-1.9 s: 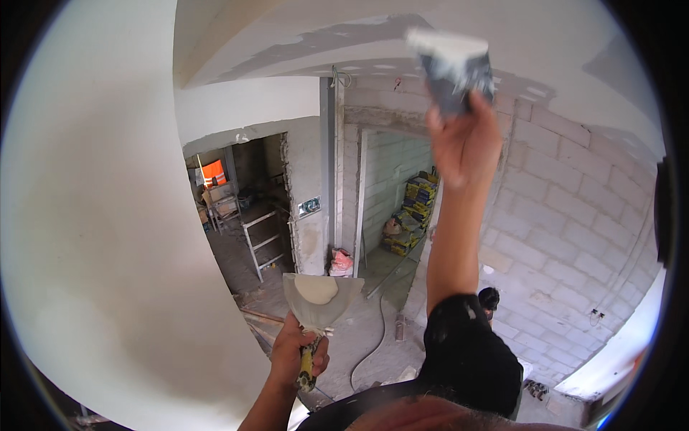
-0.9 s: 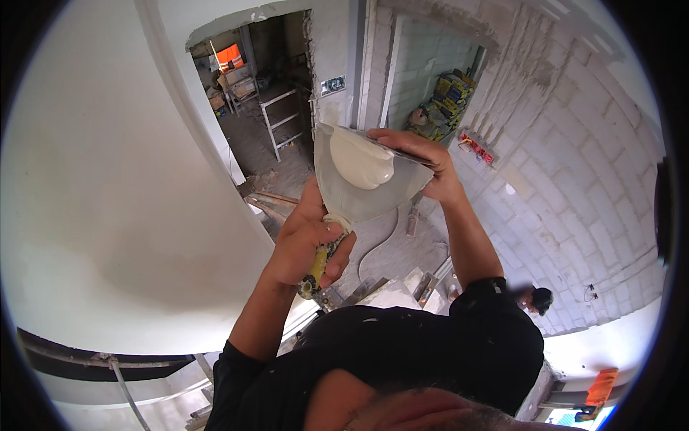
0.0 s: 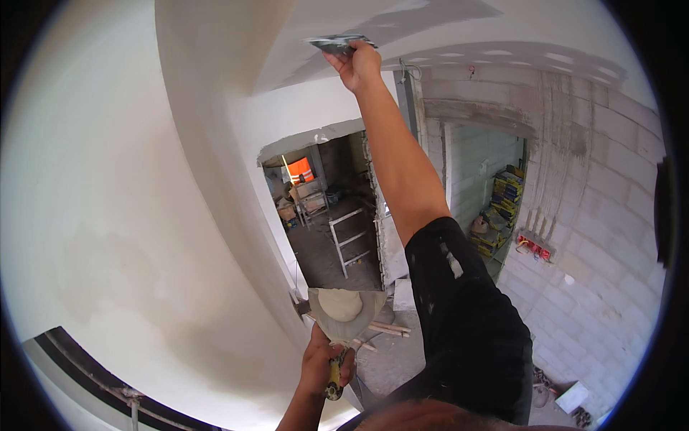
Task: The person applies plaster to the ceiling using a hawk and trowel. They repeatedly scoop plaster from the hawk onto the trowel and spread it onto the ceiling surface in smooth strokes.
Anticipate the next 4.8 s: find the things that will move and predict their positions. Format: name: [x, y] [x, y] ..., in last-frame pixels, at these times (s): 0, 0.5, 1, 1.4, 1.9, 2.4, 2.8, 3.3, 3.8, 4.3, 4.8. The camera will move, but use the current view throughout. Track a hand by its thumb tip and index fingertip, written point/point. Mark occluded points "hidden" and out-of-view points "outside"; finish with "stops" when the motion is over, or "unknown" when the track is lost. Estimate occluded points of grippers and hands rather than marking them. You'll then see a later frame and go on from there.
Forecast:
yellow-handled putty knife: [342, 328] [344, 327] [348, 328] [354, 328] [352, 327] [342, 329] [345, 329] [350, 330] [355, 328] [357, 328] [362, 329]
dark rectangular steel scraper blade: [341, 44] [340, 20] outside outside [352, 35] [320, 30] [332, 14] outside outside [494, 76] [408, 295]
left hand: [339, 350]/[335, 313] [339, 350]/[335, 312] [340, 350]/[343, 314] [342, 350]/[349, 314] [344, 350]/[348, 317] [339, 350]/[336, 317] [340, 349]/[339, 316] [342, 350]/[345, 317] [345, 351]/[351, 317] [343, 353]/[354, 317] [341, 350]/[365, 309]
right hand: [352, 42]/[343, 38] [362, 14]/[349, 14] outside outside [369, 36]/[362, 32] [340, 30]/[330, 25] [352, 11]/[336, 7] outside outside [525, 105]/[496, 77] [417, 309]/[406, 294]

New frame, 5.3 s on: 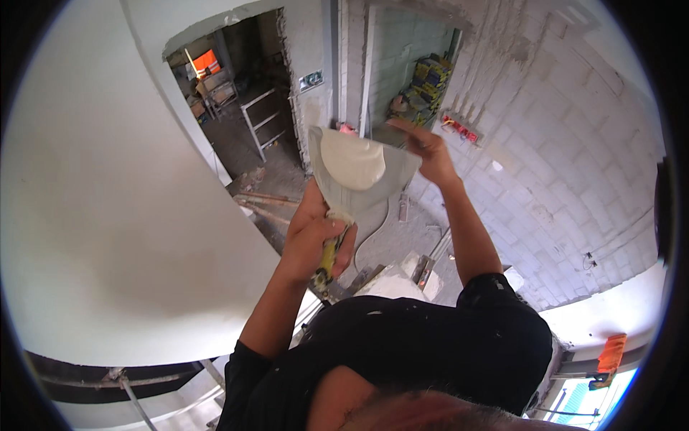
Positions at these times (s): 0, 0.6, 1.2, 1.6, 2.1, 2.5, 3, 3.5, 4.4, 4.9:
yellow-handled putty knife: [349, 198] [342, 175] [325, 206] [360, 211] [356, 222] [360, 237] [353, 227] [337, 196] [361, 207] [359, 218]
dark rectangular steel scraper blade: [394, 136] [368, 193] [419, 153] [411, 177] [384, 182] [399, 171] [427, 160] [370, 178] [413, 142] [393, 176]
left hand: [338, 224]/[339, 165] [336, 208]/[342, 175] [330, 226]/[328, 195] [343, 228]/[359, 189] [337, 248]/[348, 192] [339, 253]/[354, 211] [344, 244]/[351, 205] [341, 216]/[337, 180] [346, 228]/[356, 187] [344, 241]/[350, 188]
right hand: [411, 145]/[403, 132] [390, 190]/[374, 188] [436, 163]/[424, 152] [411, 191]/[406, 174] [403, 190]/[392, 172] [418, 173]/[404, 171] [436, 166]/[433, 163] [396, 187]/[373, 180] [415, 170]/[415, 158] [420, 184]/[393, 170]

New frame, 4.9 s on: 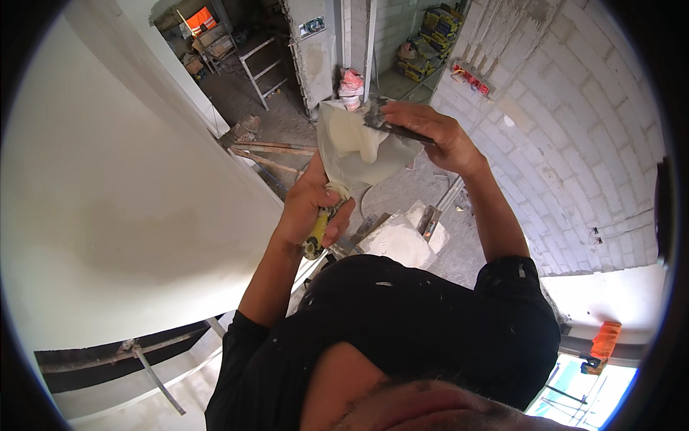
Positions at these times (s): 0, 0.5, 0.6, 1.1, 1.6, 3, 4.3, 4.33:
yellow-handled putty knife: [351, 170] [309, 140] [315, 146] [315, 139] [351, 172] [337, 202] [301, 152] [301, 153]
dark rectangular steel scraper blade: [392, 123] [387, 143] [367, 150] [398, 128] [381, 132] [484, 127] [373, 162] [367, 161]
left hand: [332, 197]/[341, 136] [328, 162]/[318, 135] [334, 166]/[327, 135] [315, 187]/[321, 154] [329, 198]/[348, 152] [330, 233]/[342, 196] [332, 176]/[313, 149] [331, 177]/[312, 150]
right hand: [424, 133]/[392, 116] [415, 139]/[395, 132] [397, 144]/[378, 137] [424, 125]/[403, 109] [398, 156]/[383, 136] [498, 148]/[492, 130] [408, 162]/[391, 139] [402, 159]/[384, 136]

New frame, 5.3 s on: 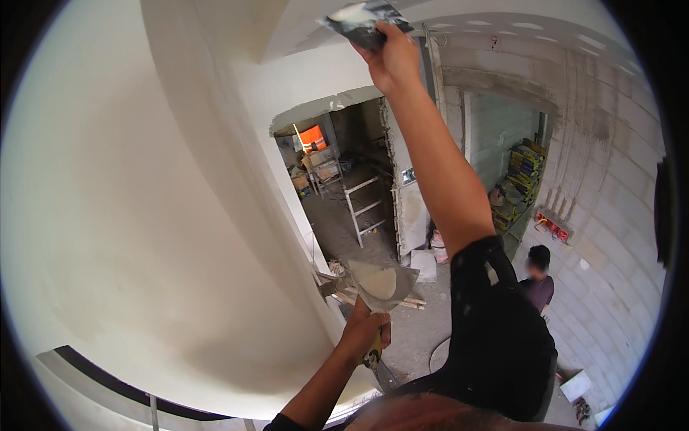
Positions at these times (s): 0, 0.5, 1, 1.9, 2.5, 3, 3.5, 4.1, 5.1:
yellow-handled putty knife: [380, 300] [376, 298] [376, 294] [373, 291] [374, 282] stops
dark rectangular steel scraper blade: [366, 23] [334, 8] outside hidden hidden hidden hidden [350, 1] outside
left hand: [386, 315]/[378, 285] [382, 317]/[375, 287] [382, 313]/[377, 289] [382, 309]/[376, 285] [377, 296]/[375, 279] stops
right hand: [380, 23]/[375, 20] [345, 0]/outside outside outside outside unknown

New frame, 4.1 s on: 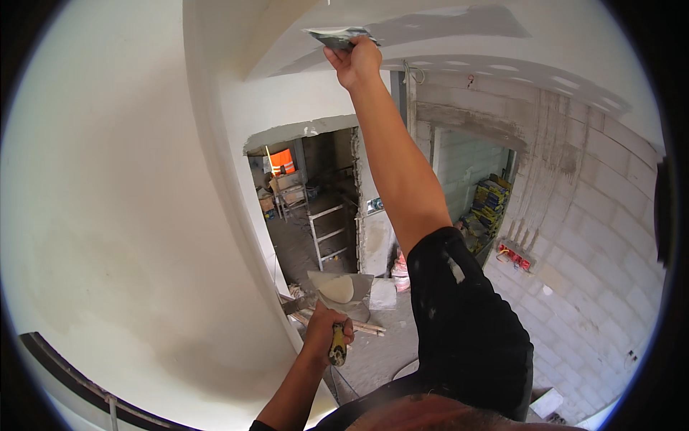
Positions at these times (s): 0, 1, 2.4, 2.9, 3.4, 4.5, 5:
yellow-handled putty knife: [339, 302] [340, 300] [350, 307] [379, 313] [367, 354] [358, 332] [354, 329]
dark rectangular steel scraper blade: [342, 38] outside hidden [479, 201] [403, 331] [350, 41] [338, 28]
left hand: [341, 315]/[339, 298] [342, 314]/[340, 302] [344, 323]/[353, 298] [353, 329]/[385, 292] [350, 361]/[378, 323] [352, 348]/[356, 311] [349, 345]/[350, 310]
right hand: [354, 39]/[347, 35] [409, 1]/outside unknown

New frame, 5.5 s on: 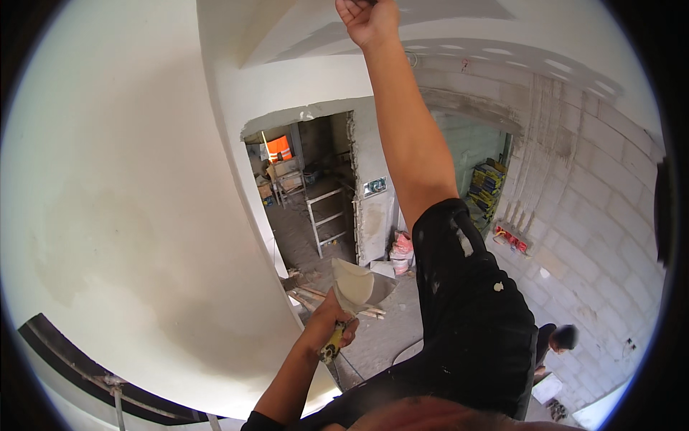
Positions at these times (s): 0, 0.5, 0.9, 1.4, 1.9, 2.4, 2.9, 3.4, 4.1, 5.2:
yellow-handled putty knife: [355, 300] [357, 309] [362, 322] [367, 332] [381, 340] [398, 347] [440, 340] [463, 372] [471, 367] [466, 321]
dark rectangular steel scraper blade: [364, 2] outside outside [585, 8] [519, 221] [470, 294] [541, 337] [545, 353] [507, 373] [500, 366]
left hand: [348, 317]/[351, 282] [349, 327]/[359, 292] [352, 341]/[366, 305] [356, 350]/[374, 315] [353, 360]/[390, 305] [360, 360]/[401, 327] [416, 339]/[451, 322] [439, 376]/[479, 354] [446, 372]/[485, 350] [455, 335]/[468, 311]

